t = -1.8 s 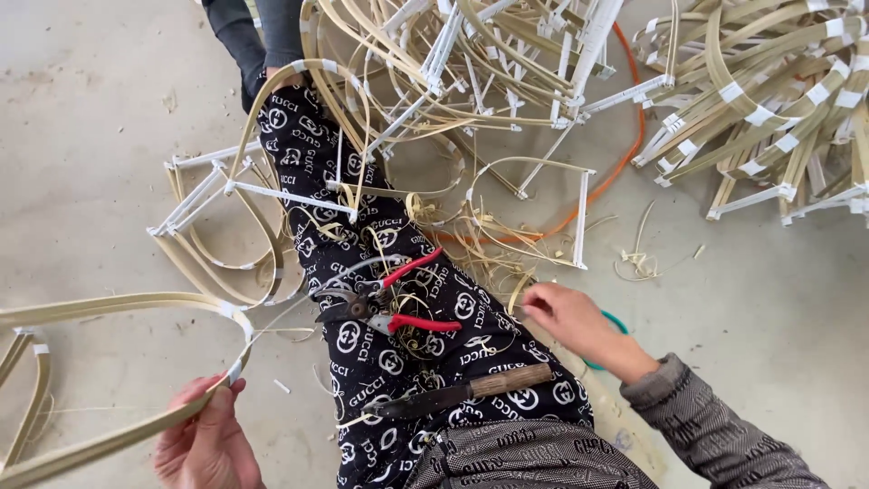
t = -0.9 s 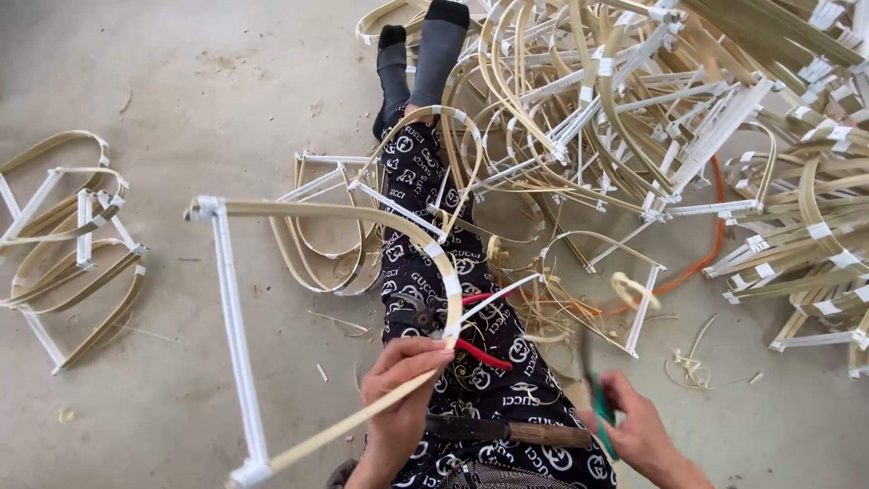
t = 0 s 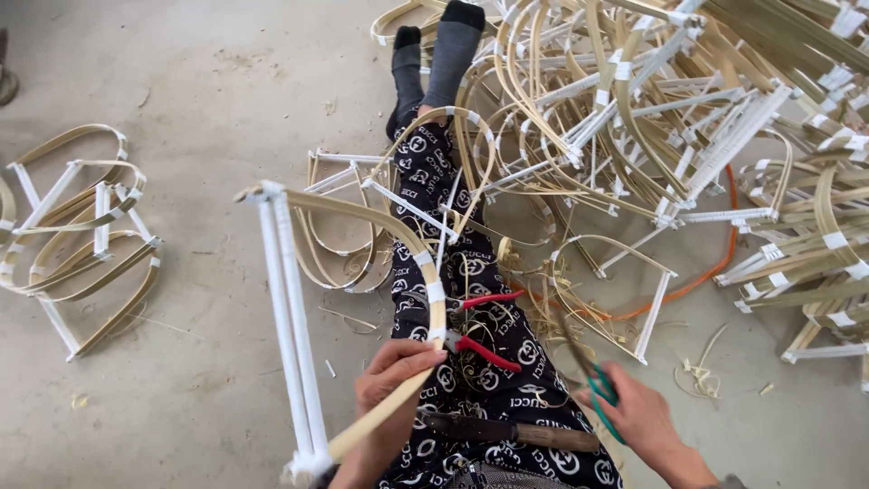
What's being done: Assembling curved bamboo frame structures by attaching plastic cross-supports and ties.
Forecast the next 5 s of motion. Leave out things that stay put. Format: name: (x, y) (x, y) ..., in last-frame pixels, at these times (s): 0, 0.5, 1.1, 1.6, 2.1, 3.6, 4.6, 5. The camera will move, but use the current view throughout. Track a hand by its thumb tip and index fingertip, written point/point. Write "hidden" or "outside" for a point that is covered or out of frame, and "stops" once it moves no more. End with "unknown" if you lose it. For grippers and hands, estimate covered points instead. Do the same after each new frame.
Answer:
curved bamboo frame with white crossbar: (346, 326) (451, 339) (462, 349) (455, 367) (358, 434) (432, 446) (358, 423) (440, 250)
green-handled scissors: (591, 378) (581, 396) stops
red-handled pruning shears: (464, 329) (464, 329) (464, 329) (464, 329) (443, 331) (470, 390) (439, 364) (443, 381)
left hand: (434, 371)/(439, 355) (459, 457)/(465, 451) (405, 380)/(425, 383) (388, 411)/(430, 417) (365, 365)/(381, 342) (421, 393)/(438, 377) (311, 353)/(323, 336) (317, 296)/(317, 277)
right hand: (582, 402)/(597, 377) (563, 326)/(553, 302) (493, 293)/(480, 292) (480, 311)/(466, 295) (448, 371)/(439, 308) (488, 414)/(455, 347) (437, 392)/(437, 340) (513, 275)/(505, 249)

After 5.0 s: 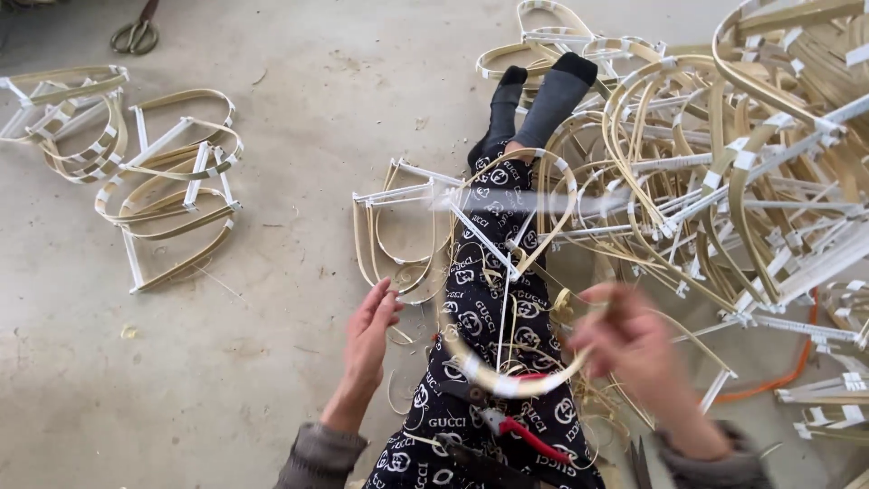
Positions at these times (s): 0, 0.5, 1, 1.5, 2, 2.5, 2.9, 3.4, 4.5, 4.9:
curved bamboo frame with white crossbar: (523, 288) (761, 88) hidden hidden hidden hidden hidden hidden hidden hidden
red-handled pruning shears: (496, 412) (496, 412) (496, 412) (496, 412) (496, 412) (489, 402) (634, 351) (537, 415) (547, 419) (596, 407)
curved bamboo frame with white crossbar: (396, 244) (388, 246) (383, 291) (435, 371) (441, 369) (339, 443) (431, 445) (423, 403) (490, 457) (492, 455)
left hand: (386, 302)/(389, 284) (404, 293)/(405, 287) (367, 443)/(382, 435) (377, 409)/(416, 391) (374, 338)/(367, 305) (402, 352)/(418, 332) (446, 385)/(463, 375) (357, 340)/(359, 305) (482, 403)/(499, 391) (486, 399)/(502, 392)
right hand: (594, 331)/(590, 303) (560, 335)/(544, 317) (457, 327)/(436, 318) (470, 338)/(460, 334) (497, 365)/(489, 354) (515, 433)/(502, 366) (566, 362)/(576, 332) (514, 432)/(502, 378) (539, 439)/(537, 407) (551, 437)/(542, 413)

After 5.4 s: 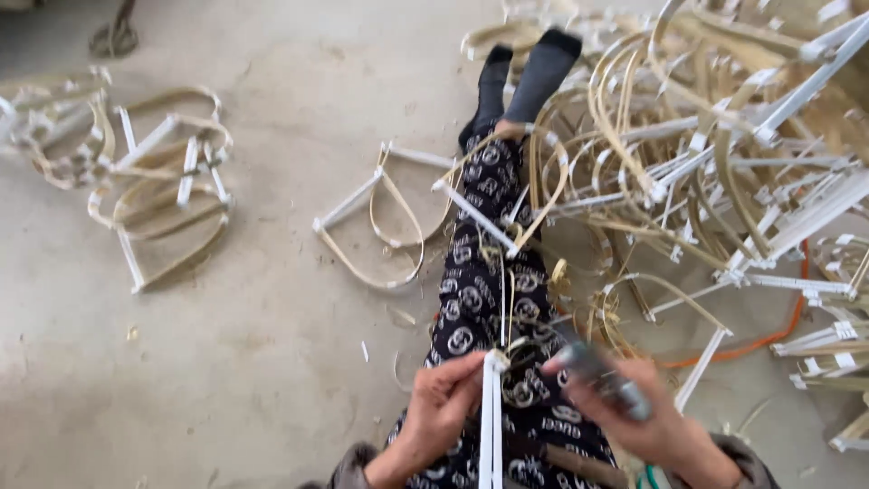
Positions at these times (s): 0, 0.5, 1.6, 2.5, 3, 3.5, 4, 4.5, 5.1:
red-handled pruning shears: (595, 374) (577, 383) (524, 409) (485, 386) (485, 386) (485, 386) (485, 386) (489, 390) (553, 373)
curved bamboo frame with white crossbar: (490, 421) (493, 432) (480, 460) (445, 336) (704, 90) hidden hidden hidden hidden
curved bamboo frame with white crossbar: (371, 231) (371, 231) (371, 231) (371, 231) (364, 242) (429, 258) (445, 349) (436, 413) (480, 433)
left hand: (491, 382)/(508, 372) (495, 387)/(513, 376) (487, 406)/(503, 393) (355, 305)/(360, 279) (409, 300)/(401, 279) (394, 394)/(402, 379) (425, 346)/(437, 319) (452, 345)/(469, 328) (465, 388)/(481, 375)
right hand: (556, 408)/(547, 377) (554, 408)/(544, 381) (529, 424)/(518, 376) (518, 366)/(510, 344) (667, 284)/(644, 258) (493, 316)/(472, 305) (486, 336)/(478, 332) (491, 417)/(481, 347) (550, 363)/(553, 332)

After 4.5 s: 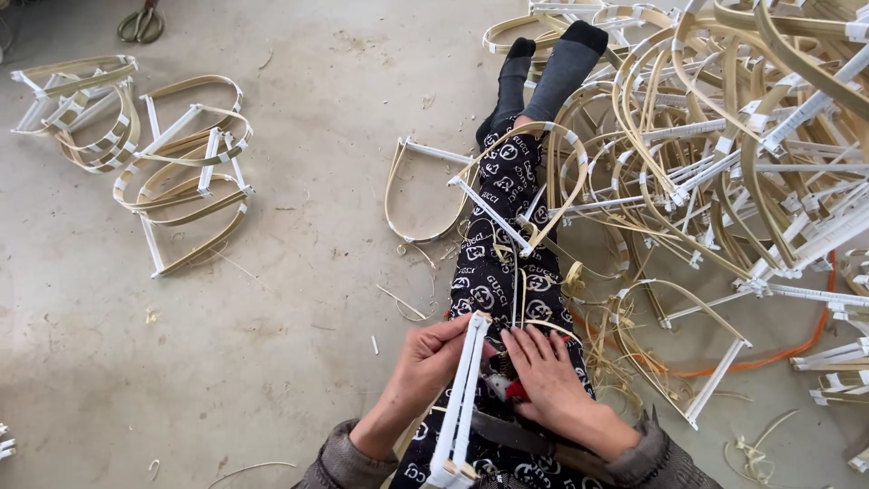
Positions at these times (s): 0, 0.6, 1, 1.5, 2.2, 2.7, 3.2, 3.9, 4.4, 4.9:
red-handled pruning shears: (505, 380) (574, 366) (528, 392) (523, 400) (528, 322) (512, 355) (678, 347) (519, 362) stops
curved bamboo frame with white crossbar: (459, 401) (501, 430) (496, 433) (494, 445) (423, 344) (458, 415) (491, 437) (454, 332) (787, 59) hidden
curved bamboo frame with white crossbar: (523, 183) (523, 183) (523, 183) (523, 183) (523, 183) (523, 183) (523, 183) (523, 183) (523, 183) (543, 199)
left hand: (471, 334)/(489, 317) (483, 377)/(500, 365) (481, 381)/(499, 364) (482, 392)/(501, 381) (393, 382)/(394, 328) (495, 365)/(499, 334) (484, 381)/(499, 366) (367, 295)/(366, 268) (461, 230)/(445, 212) (498, 199)/(493, 178)
right hand: (506, 407)/(498, 337) (570, 356)/(575, 324) (547, 414)/(530, 347) (527, 405)/(516, 366) (500, 350)/(494, 336) (481, 380)/(479, 357) (597, 358)/(609, 321) (535, 370)/(522, 346) (734, 278)/(716, 244) (563, 293)/(574, 253)

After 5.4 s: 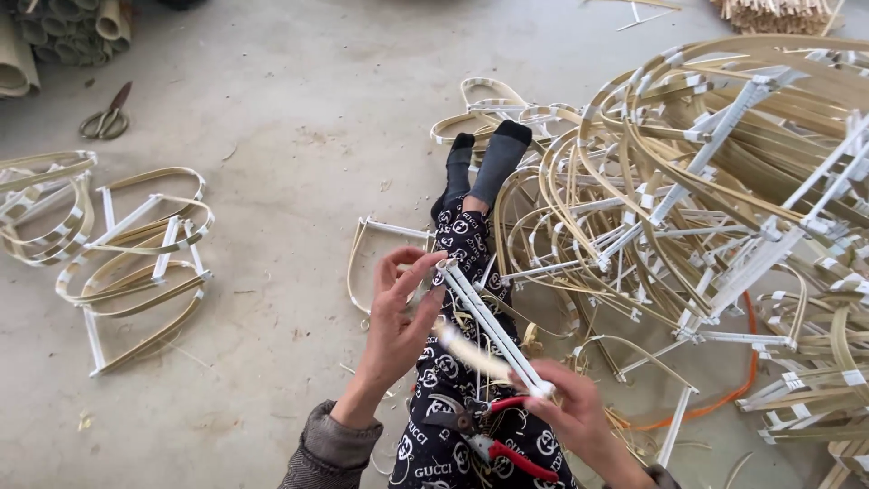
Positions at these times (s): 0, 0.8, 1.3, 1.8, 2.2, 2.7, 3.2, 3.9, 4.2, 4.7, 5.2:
red-handled pruning shears: (482, 435) (482, 435) (482, 435) (482, 435) (482, 435) (482, 435) (482, 435) (490, 381) (471, 407) (481, 423) (478, 435)
curved bamboo frame with white crossbar: (489, 333) (439, 393) (631, 155) hidden hidden hidden hidden hidden hidden hidden hidden
curved bamboo frame with white crossbar: (387, 265) (387, 265) (375, 264) (353, 263) (425, 339) (444, 385) (408, 414) (415, 474) (444, 472) (446, 479) outside
left hand: (446, 290)/(442, 253) (392, 314)/(391, 289) (385, 313)/(378, 294) (360, 343)/(366, 334) (369, 420)/(403, 378) (397, 381)/(418, 373) (343, 344)/(350, 329) (400, 417)/(412, 398) (429, 419)/(443, 406) (426, 427)/(440, 406) (440, 438)/(454, 421)
right hand: (523, 400)/(519, 374) (493, 417)/(481, 415) (648, 274)/(622, 254) (486, 339)/(468, 331) (452, 339)/(442, 341) (462, 374)/(457, 374) outside/(441, 488) (497, 399)/(493, 363) (499, 403)/(485, 365) (491, 436)/(482, 382) (488, 461)/(470, 403)

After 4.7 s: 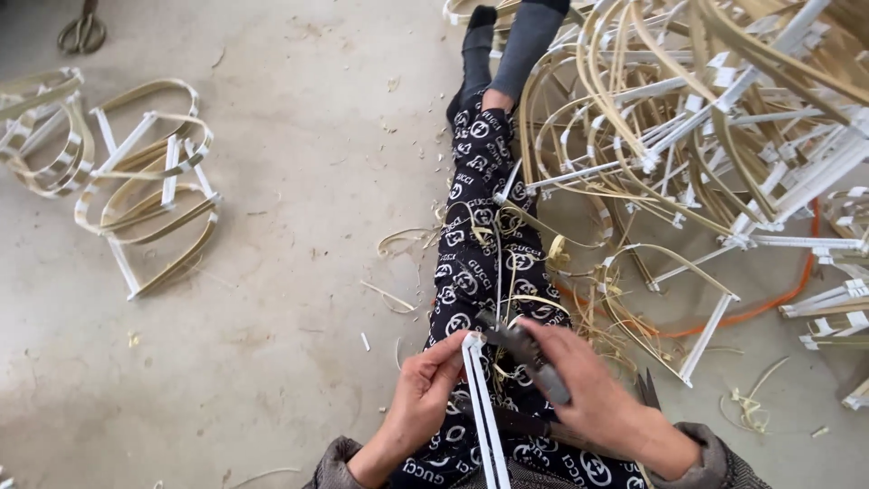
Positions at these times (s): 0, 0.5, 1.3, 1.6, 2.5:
red-handled pruning shears: (527, 357) (521, 365) (561, 299) (532, 315) (606, 307)
curved bamboo frame with white crossbar: (485, 410) (496, 420) (477, 351) (499, 390) (488, 404)
left hand: (464, 352)/(480, 332) (478, 361)/(493, 344) (419, 375)/(415, 322) (477, 338)/(484, 302) (470, 342)/(486, 336)
right hand: (535, 366)/(528, 310) (529, 385)/(513, 328) (522, 324)/(519, 302) (494, 341)/(492, 329) (559, 336)/(562, 289)

